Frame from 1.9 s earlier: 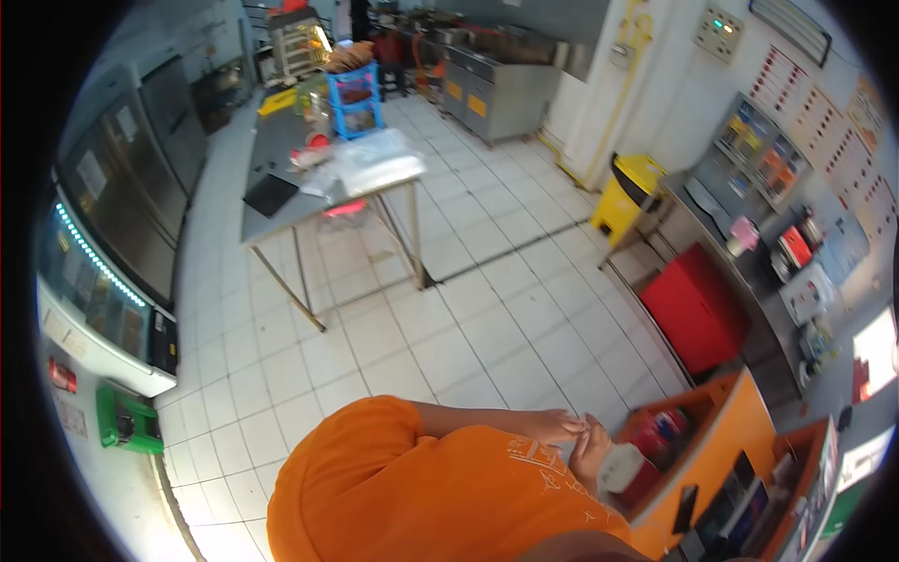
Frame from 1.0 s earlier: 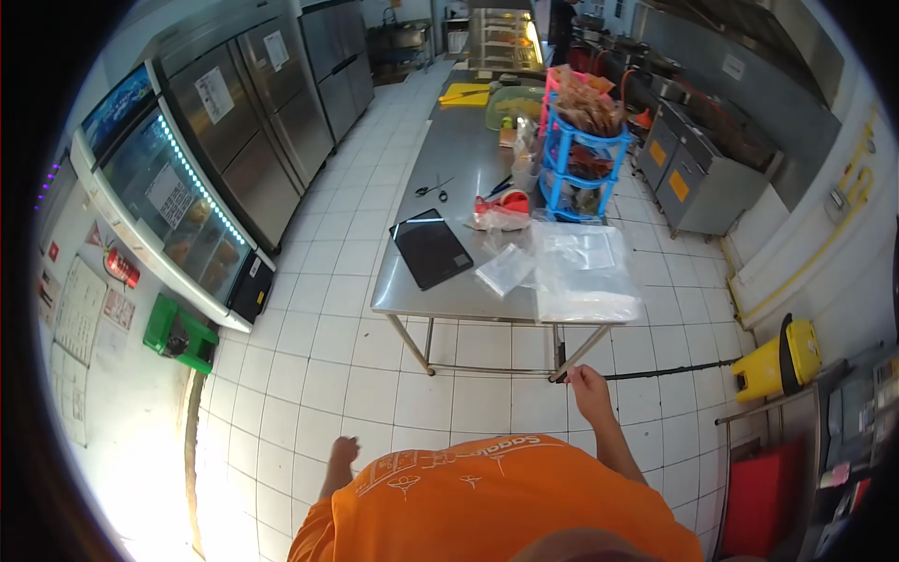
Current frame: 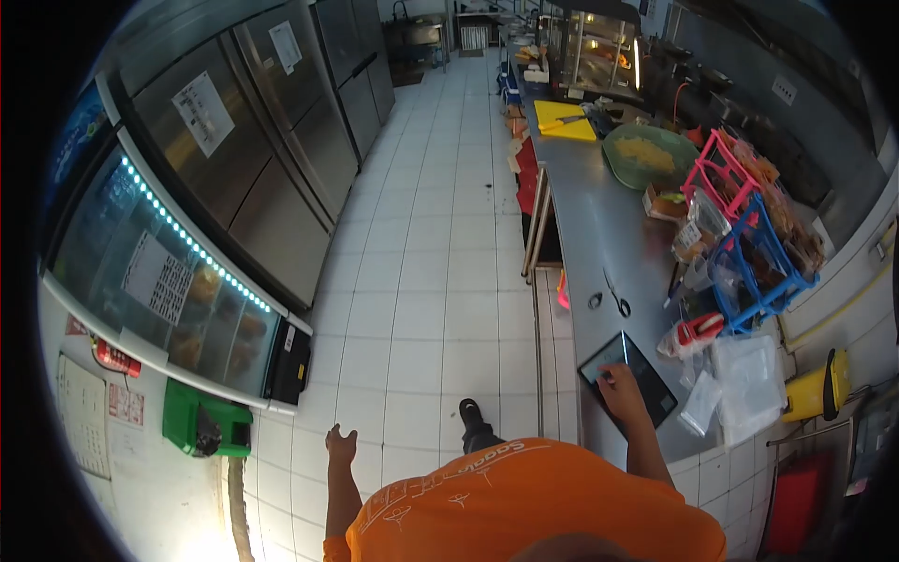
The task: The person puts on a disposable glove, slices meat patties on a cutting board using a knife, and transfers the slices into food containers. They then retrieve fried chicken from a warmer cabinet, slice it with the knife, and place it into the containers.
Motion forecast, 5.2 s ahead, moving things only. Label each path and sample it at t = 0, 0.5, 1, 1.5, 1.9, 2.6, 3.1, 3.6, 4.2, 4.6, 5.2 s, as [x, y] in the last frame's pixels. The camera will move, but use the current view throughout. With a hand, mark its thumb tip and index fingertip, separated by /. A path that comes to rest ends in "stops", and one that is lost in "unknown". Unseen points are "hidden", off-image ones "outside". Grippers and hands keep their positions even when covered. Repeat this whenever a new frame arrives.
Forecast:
left hand: [355, 432]/[336, 424] [366, 384]/[352, 389] [326, 228]/[316, 227] [403, 165]/[398, 172] [430, 116]/[428, 124] [516, 47]/[516, 45] [476, 41]/[480, 37] [444, 54]/[445, 53] [427, 47]/[427, 44] [431, 44]/[431, 41] [444, 42]/[445, 40]
right hand: [601, 380]/[601, 370] [475, 197]/[475, 197] [500, 133]/[503, 137] [564, 107]/[567, 112] [589, 99]/[589, 106] [509, 54]/[514, 46] [472, 49]/[473, 41] [433, 61]/[438, 56] [439, 48]/[445, 50] [439, 40]/[448, 42] [467, 39]/[477, 42]

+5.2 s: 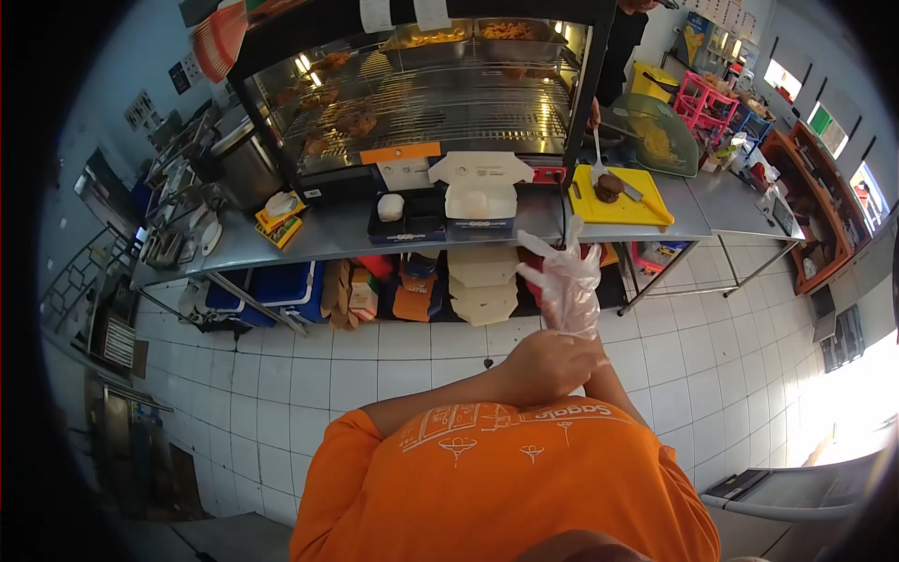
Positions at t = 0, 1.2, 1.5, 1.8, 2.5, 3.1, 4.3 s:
brown meat patty: [610, 183] [610, 183] [610, 183] [610, 183] [608, 175] [589, 166] [592, 178]
left hand: [585, 371]/[591, 364] [603, 288]/[607, 282] [615, 289]/[615, 286] [616, 264]/[607, 264] [602, 210]/[593, 210] [577, 219]/[574, 225] [596, 217]/[593, 221]
right hand: [573, 281]/[542, 257] [558, 264]/[561, 231] [626, 226]/[587, 232] [601, 213]/[582, 211] [607, 186]/[613, 163] [598, 168]/[592, 158] [626, 176]/[639, 187]

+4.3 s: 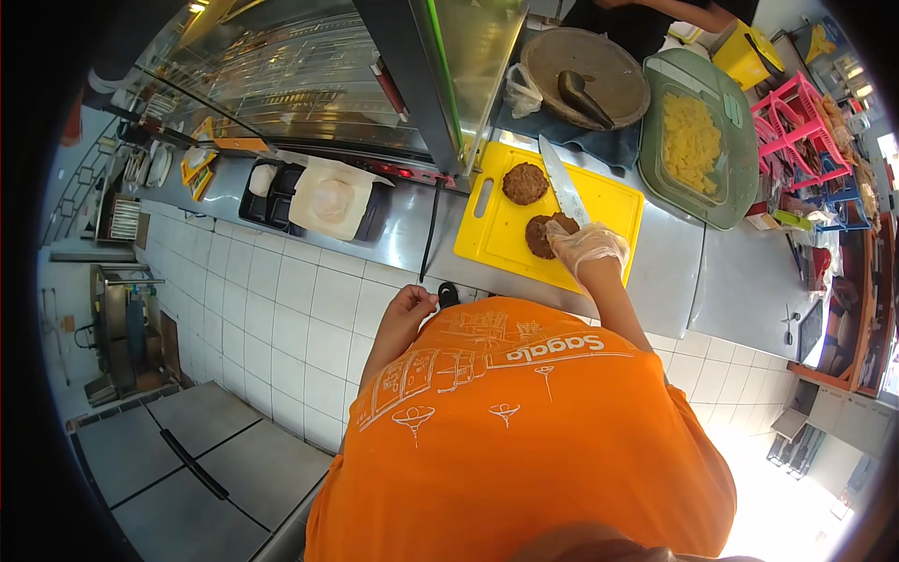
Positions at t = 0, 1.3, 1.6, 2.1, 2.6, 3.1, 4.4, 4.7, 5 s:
large knife with yellow handle: [573, 208] [586, 224] [617, 252] [604, 251] [599, 257] [599, 263] [604, 262] stops
brown meat patty: [548, 236] [566, 242] stops
left hand: [435, 298]/[430, 300] [472, 269]/[467, 249] [545, 258]/[574, 212] [593, 265]/[571, 203] [571, 239]/[588, 202] [569, 245]/[591, 213] [577, 228]/[595, 212] stops
right hand: [553, 226]/[579, 244] [594, 248]/[605, 237] [633, 284]/[635, 283] [621, 307]/[619, 295] [616, 305]/[619, 302] [621, 319]/[619, 310] [621, 313]/[622, 301] [616, 314]/[616, 304] [620, 303]/[625, 309]

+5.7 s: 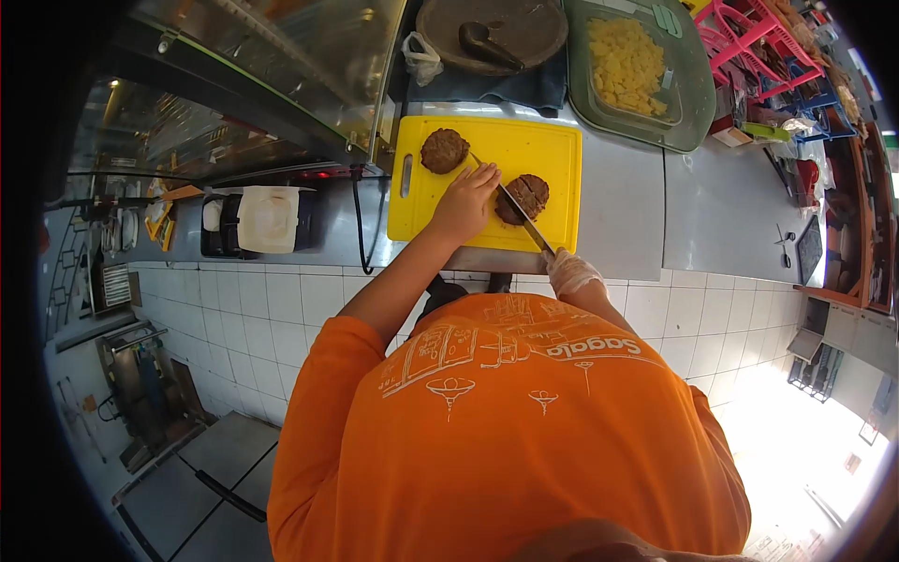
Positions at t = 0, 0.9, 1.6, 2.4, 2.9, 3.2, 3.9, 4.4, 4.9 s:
large knife with yellow handle: [524, 221] [587, 209] [587, 217] [622, 202] [612, 192] [588, 206] [555, 204] [421, 208] [352, 209]
brown meat patty: [523, 200] [521, 201] [522, 201] [519, 206] [518, 209] [514, 208] [475, 200] [340, 215] [285, 221]
left hand: [479, 197]/[498, 171] [508, 239]/[487, 205] [520, 231]/[496, 200] [521, 230]/[481, 207] [515, 223]/[489, 218] [511, 221]/[485, 212] [470, 216]/[441, 198] [334, 234]/[308, 222] [275, 245]/[271, 237]
right hand: [546, 262]/[557, 265] [643, 256]/[624, 230] [631, 263]/[635, 253] [660, 199]/[679, 206] [654, 184]/[668, 184] [618, 196]/[630, 196] [574, 198]/[587, 204] [433, 200]/[459, 200] [397, 209]/[372, 188]

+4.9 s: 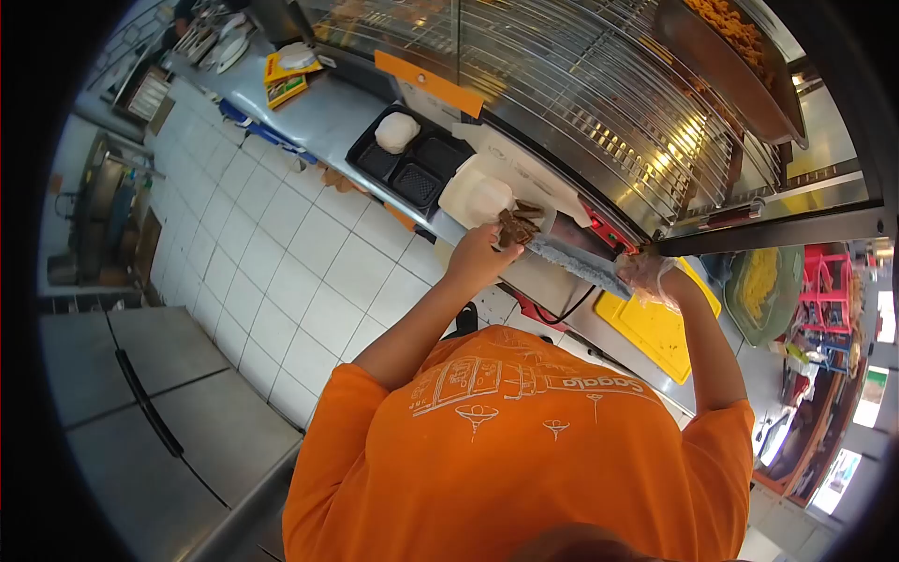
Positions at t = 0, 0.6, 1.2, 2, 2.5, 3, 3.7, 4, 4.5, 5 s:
large knife with yellow handle: [587, 267] [669, 368] [708, 299] [709, 332] [709, 332] [699, 319] [687, 329] [685, 328] [675, 327] [688, 323]
brown meat patty: [663, 273] [663, 273] [663, 273] [651, 308] [648, 304] [669, 326] stops
left hand: [519, 250]/[495, 228] [473, 244]/[479, 234] [450, 353]/[429, 357] [528, 388]/[525, 389] [489, 416]/[487, 420] [646, 342]/[649, 304] [669, 351]/[667, 306] [668, 335]/[689, 300] [658, 324]/[680, 299] [677, 319]/[700, 295]
right hand: [641, 303]/[630, 272] [691, 391]/[692, 404] [725, 313]/[726, 314] [661, 327]/[667, 297] [656, 322]/[667, 298] [714, 349]/[718, 330] [695, 371]/[693, 362] [691, 373]/[690, 363] [682, 368]/[681, 359] [697, 353]/[693, 352]

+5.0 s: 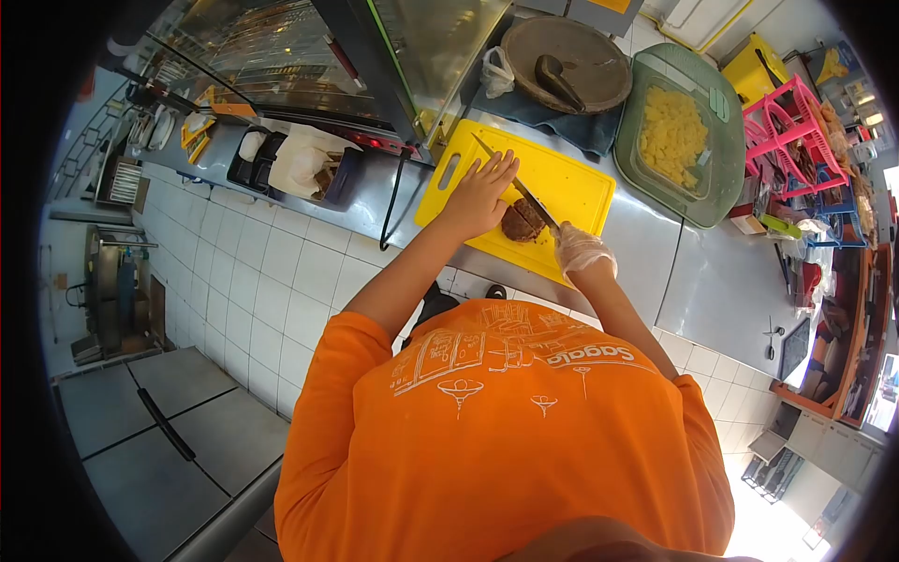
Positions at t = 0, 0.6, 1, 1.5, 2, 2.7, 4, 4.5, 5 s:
large knife with yellow handle: [534, 204] [534, 208] [517, 208] [512, 220] [546, 199] [585, 202] stops
brown meat patty: [524, 219] [524, 219] [524, 219] [524, 219] [524, 219] [522, 213] [525, 216] [546, 211] [534, 217]
left hand: [496, 200]/[516, 161] [499, 202]/[518, 169] [482, 203]/[505, 167] [478, 215]/[499, 182] [467, 213]/[477, 166] [417, 288]/[410, 255] [340, 290]/[345, 275] [243, 299]/[245, 288] [229, 283]/[237, 273]
right hand: [562, 239]/[566, 240] [555, 242]/[563, 242] [541, 245]/[552, 251] [534, 260]/[543, 260] [565, 244]/[574, 245] [515, 240]/[514, 235] [505, 219]/[520, 213] [520, 209]/[531, 204] [509, 198]/[520, 206]

